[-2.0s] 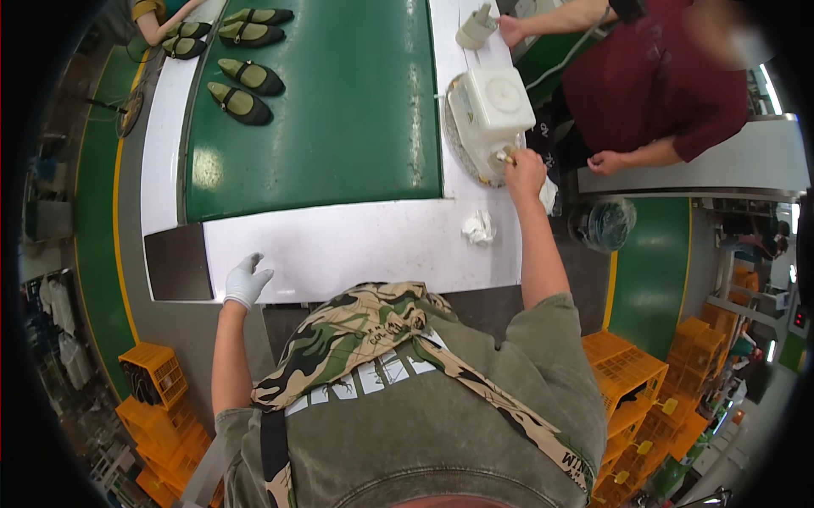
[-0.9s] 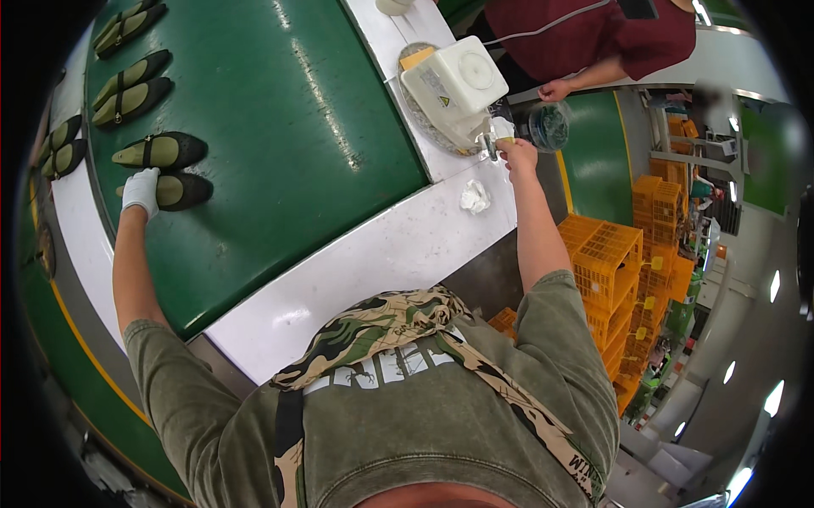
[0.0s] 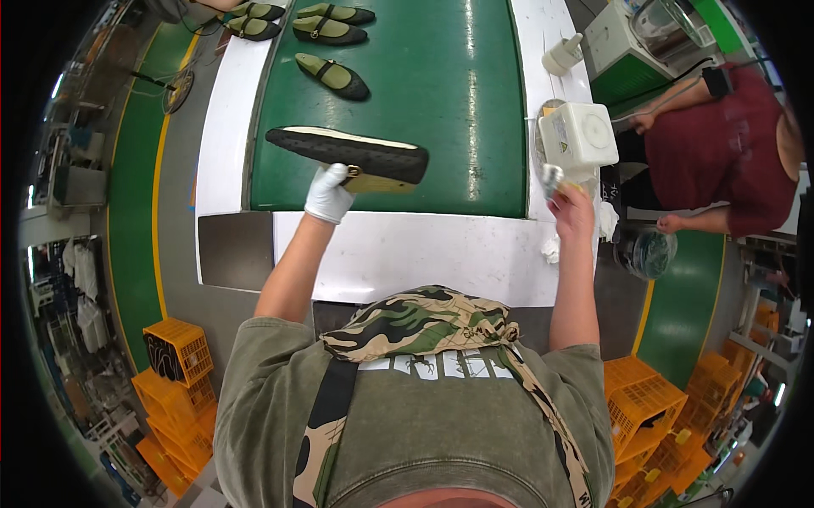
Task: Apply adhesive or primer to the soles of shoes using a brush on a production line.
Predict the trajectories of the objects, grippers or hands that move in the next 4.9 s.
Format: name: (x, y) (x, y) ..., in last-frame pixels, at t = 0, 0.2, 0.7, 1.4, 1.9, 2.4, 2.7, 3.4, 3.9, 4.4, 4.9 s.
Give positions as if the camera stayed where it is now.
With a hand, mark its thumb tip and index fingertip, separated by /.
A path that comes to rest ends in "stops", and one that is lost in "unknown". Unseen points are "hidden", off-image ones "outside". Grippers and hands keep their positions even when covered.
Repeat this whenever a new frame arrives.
yellow-handled brush with white pad: (557, 184) (506, 145) (432, 152) (393, 203) (400, 173) (400, 103) (397, 133) (464, 225) (482, 218) (459, 203) (434, 195)
black dotted shoe on green last: (350, 157) (366, 183) (369, 235) (367, 221) (369, 198) (379, 213) (372, 204) (396, 201) (419, 207) (414, 231) (353, 323)
left hand: (336, 168)/(345, 148) (386, 200)/(368, 154) (353, 201)/(350, 171) (371, 206)/(348, 166) (385, 213)/(361, 169) (378, 232)/(390, 187) (348, 187)/(377, 174) (366, 171)/(392, 166) (388, 175)/(417, 168) (381, 206)/(408, 200) (338, 325)/(342, 289)
right hand: (565, 180)/(567, 182) (507, 147)/(515, 144) (433, 156)/(448, 148) (396, 208)/(415, 190) (397, 180)/(413, 164) (399, 108)/(418, 97) (401, 137)/(419, 124) (467, 233)/(482, 216) (486, 228)/(500, 211) (467, 212)/(478, 195) (439, 195)/(445, 184)

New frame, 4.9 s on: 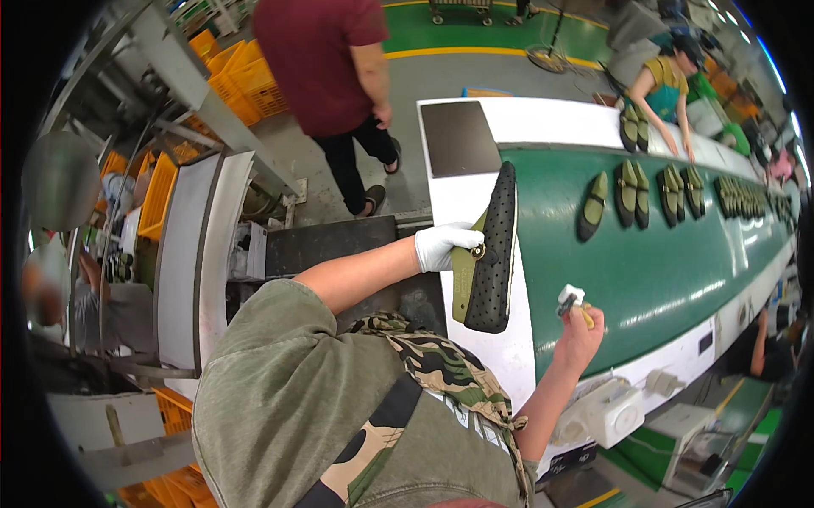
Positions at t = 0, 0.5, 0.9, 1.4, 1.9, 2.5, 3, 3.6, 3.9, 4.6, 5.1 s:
yellow-handled brush with white pad: (575, 305) (505, 250) (432, 204) (450, 220) (549, 291) (550, 366) (575, 345) (599, 264) (594, 267) (624, 260) (632, 257)
black dotted shoe on green last: (490, 251) (301, 173) (174, 243) (172, 325) hidden hidden hidden hidden hidden hidden hidden
black dotted shoe on green last: (593, 206) (593, 206) (593, 206) (593, 206) (593, 206) (581, 214) (592, 196) (539, 211) (541, 230) (556, 268) (545, 272)
left hand: (480, 239)/(501, 241) (279, 170)/(291, 164) (160, 241)/(169, 238) (158, 323)/(165, 328) (301, 170)/(298, 154) (576, 209)/(592, 221) (588, 197)/(591, 193) (548, 246)/(587, 217) (559, 260)/(591, 250) (539, 299)/(570, 276) (523, 294)/(563, 279)
right hand: (577, 309)/(585, 311) (510, 253)/(517, 254) (435, 201)/(444, 200) (450, 218)/(460, 216) (552, 291)/(556, 295) (552, 369)/(553, 374) (576, 347)/(577, 352) (601, 263)/(605, 270) (595, 267)/(600, 274) (621, 262)/(630, 268) (632, 260)/(641, 269)

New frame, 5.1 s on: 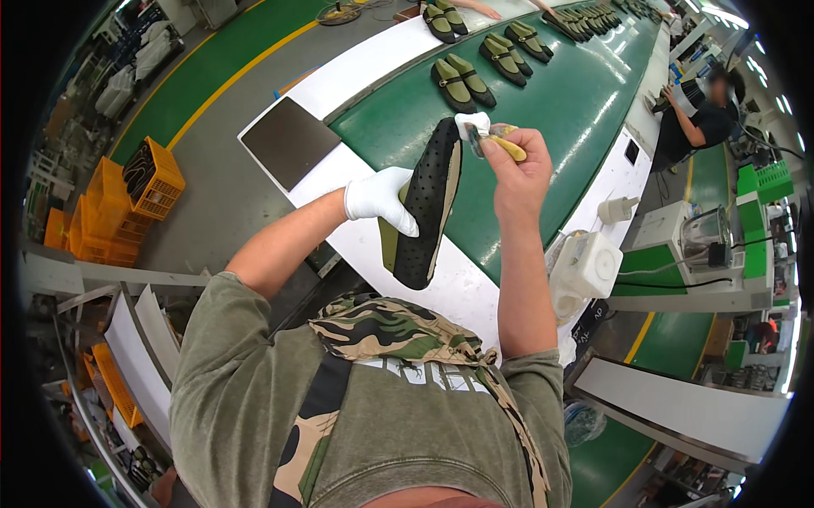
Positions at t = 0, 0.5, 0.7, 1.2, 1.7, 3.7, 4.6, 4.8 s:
yellow-handled brush with white pad: (487, 137) (487, 145) (472, 177) (456, 194) (411, 257) (407, 230) (493, 270) (492, 277)
black dotted shoe on green last: (425, 203) (427, 207) (424, 208) (414, 218) (354, 226) hidden (144, 436) (144, 436)
black dotted shoe on green last: (453, 86) (453, 86) (453, 86) (453, 86) (453, 86) (453, 86) (441, 107) (440, 112)
left hand: (413, 240)/(443, 199) (414, 224)/(452, 201) (417, 205)/(452, 192) (403, 210)/(437, 194) (339, 219)/(368, 194) (110, 309)/(104, 311) (426, 105)/(450, 96) (421, 102)/(444, 96)
right hand: (489, 140)/(504, 142) (484, 155)/(502, 154) (473, 183)/(491, 180) (454, 204)/(471, 199) (414, 268)/(428, 254) (416, 229)/(423, 226) (492, 265)/(497, 273) (492, 273)/(496, 282)

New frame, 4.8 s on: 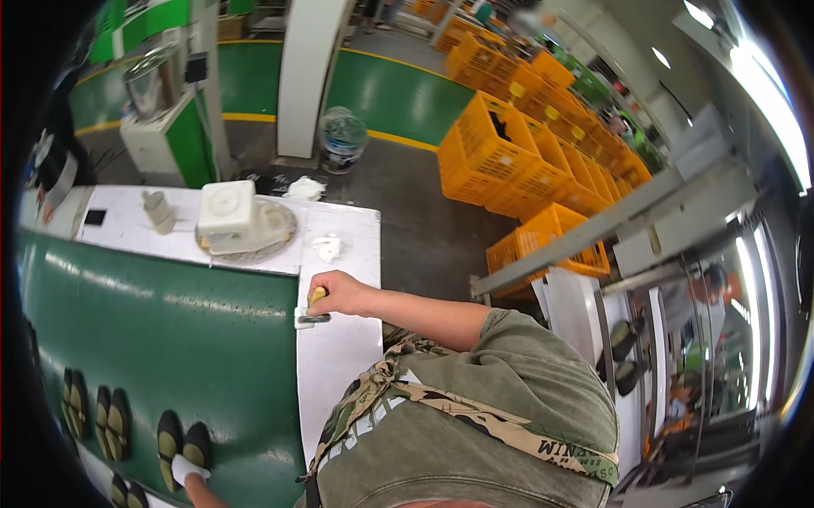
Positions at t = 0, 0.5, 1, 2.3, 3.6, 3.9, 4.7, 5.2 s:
yellow-handled brush with white pad: (313, 310) (348, 300) (368, 293) (401, 264) (392, 199) (396, 195) (296, 340) (293, 392)
black dotted shoe on green last: (196, 453) (226, 464) (185, 427) (242, 374) (327, 240) (337, 228) (385, 451) (361, 448)
left hand: (207, 477)/(182, 462) (196, 446)/(176, 440) (221, 444)/(201, 440) (236, 376)/(231, 380) (306, 270)/(287, 261) (316, 261)/(296, 248) (343, 392)/(318, 388) (333, 407)/(297, 410)
right hand: (311, 313)/(314, 303) (346, 302)/(350, 294) (366, 295)/(369, 288) (400, 264)/(401, 261) (391, 200)/(394, 197) (395, 195)/(398, 192) (295, 341)/(292, 328) (288, 393)/(281, 382)

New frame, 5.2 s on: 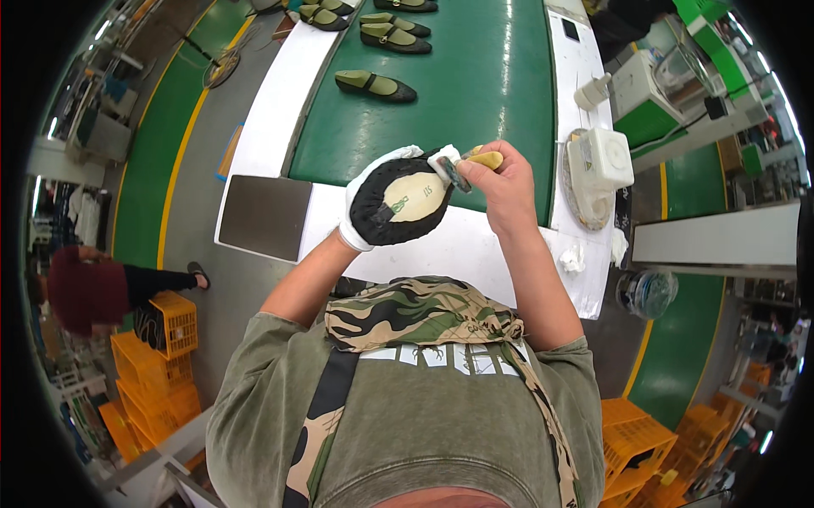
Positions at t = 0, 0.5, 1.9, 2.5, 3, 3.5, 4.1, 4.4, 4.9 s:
yellow-handled brush with white pad: (463, 166) (480, 130) (332, 331) (350, 284) (451, 201) (529, 203) (496, 147) (418, 130) (403, 189)
black dotted shoe on green last: (399, 201) (455, 200) (273, 388) hidden hidden hidden hidden hidden hidden
black dotted shoe on green last: (375, 86) (375, 86) (375, 86) (375, 86) (375, 86) (366, 97) (353, 92) (316, 160) (382, 234)
left hand: (431, 211)/(436, 172) (472, 248)/(463, 199) (270, 371)/(263, 344) outside (144, 360)/(127, 350) (356, 112)/(370, 95) (365, 107)/(362, 92) (364, 185)/(326, 141) (419, 246)/(375, 209)
right hand: (464, 161)/(475, 158) (481, 129)/(497, 121) (340, 327)/(331, 312) (352, 288)/(347, 273) (455, 202)/(463, 191) (530, 206)/(540, 202) (497, 146)/(504, 143) (417, 124)/(427, 121) (402, 179)/(409, 168)

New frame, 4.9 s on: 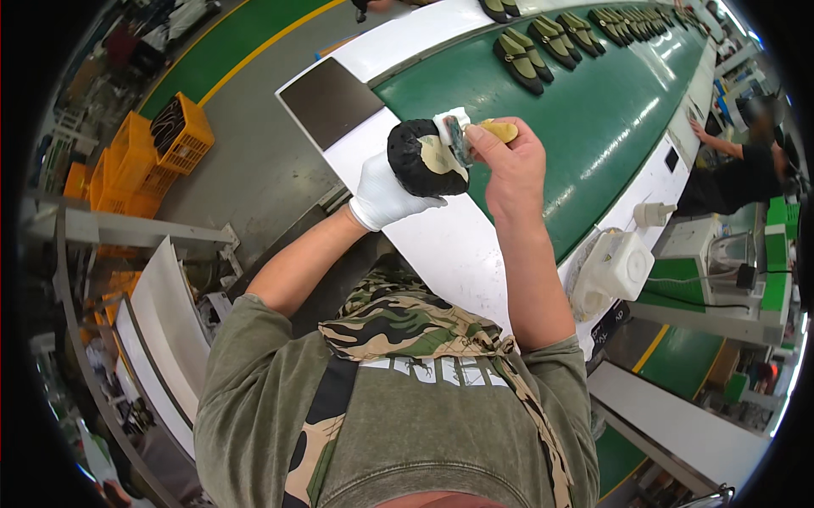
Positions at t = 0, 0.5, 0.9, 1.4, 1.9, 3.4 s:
yellow-handled brush with white pad: (469, 136) (412, 110) (312, 137) (285, 236) (273, 228) (634, 293)
black dotted shoe on green last: (426, 159) (378, 217) (292, 236) (223, 233) (167, 259) hidden
left hand: (443, 197)/(435, 140) (391, 247)/(407, 194) (298, 238)/(327, 196) (228, 225)/(247, 198) (179, 244)/(183, 212) (221, 92)/(225, 70)
right hand: (475, 127)/(485, 126) (413, 118)/(437, 109) (315, 142)/(330, 127) (291, 244)/(297, 224) (281, 234)/(282, 214) (642, 293)/(639, 293)

